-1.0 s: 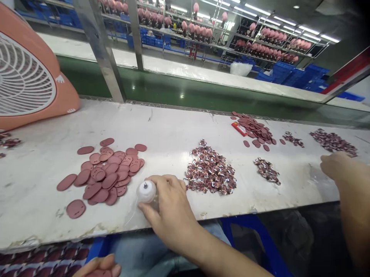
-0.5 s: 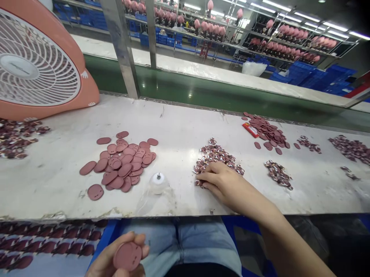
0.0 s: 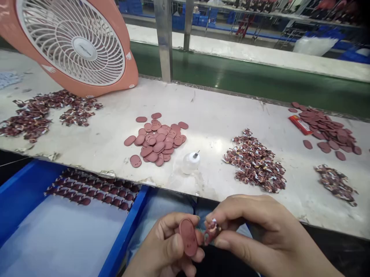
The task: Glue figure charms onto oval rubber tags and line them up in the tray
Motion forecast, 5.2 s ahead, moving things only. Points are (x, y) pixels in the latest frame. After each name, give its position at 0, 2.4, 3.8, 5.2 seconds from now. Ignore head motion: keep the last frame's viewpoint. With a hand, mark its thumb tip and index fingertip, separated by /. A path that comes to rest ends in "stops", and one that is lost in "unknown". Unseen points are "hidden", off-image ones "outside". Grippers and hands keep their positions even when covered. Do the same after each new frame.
maroon oval rubber tag: (188, 237) (170, 237) (148, 235) (86, 210)
small figure charm: (212, 230) (176, 253) (148, 243) (78, 209)
left hand: (184, 236)/(195, 222) (176, 249)/(180, 227) (143, 236)/(169, 224) (85, 211)/(83, 212)
right hand: (216, 239)/(211, 234) (192, 248)/(181, 252) (166, 249)/(155, 228) unknown

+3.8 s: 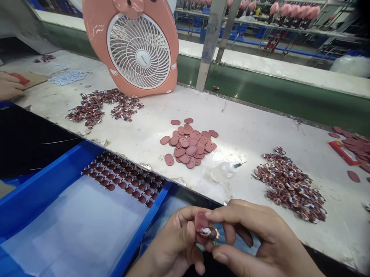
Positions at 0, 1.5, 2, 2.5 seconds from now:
maroon oval rubber tag: (202, 227) (113, 193) (115, 192) (109, 187)
small figure charm: (210, 233) (107, 190) (108, 191) (103, 182)
left hand: (192, 227)/(210, 223) (111, 194)/(108, 194) (113, 193)/(110, 192) (162, 162)/(162, 154)

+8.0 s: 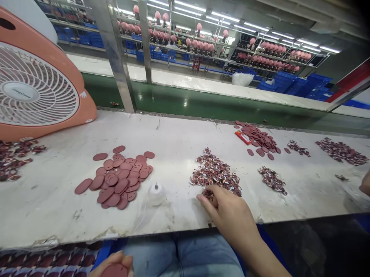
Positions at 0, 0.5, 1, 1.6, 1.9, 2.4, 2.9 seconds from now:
small figure charm: (208, 196) (210, 230) outside outside outside outside outside
right hand: (203, 197)/(206, 195) (211, 231)/(201, 225) outside outside outside outside outside

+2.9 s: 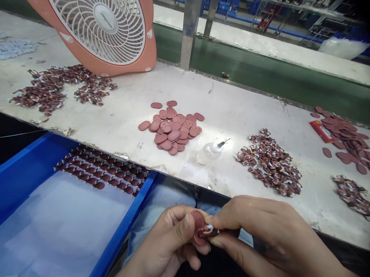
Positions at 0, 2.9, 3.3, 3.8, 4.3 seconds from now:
maroon oval rubber tag: (199, 228) (192, 225) (191, 217) (187, 216) (184, 216)
small figure charm: (208, 231) (201, 245) (197, 232) (193, 219) (190, 217)
left hand: (199, 212)/(207, 228) (199, 228)/(203, 224) (190, 213)/(198, 212) (179, 200)/(193, 211) (174, 199)/(193, 219)

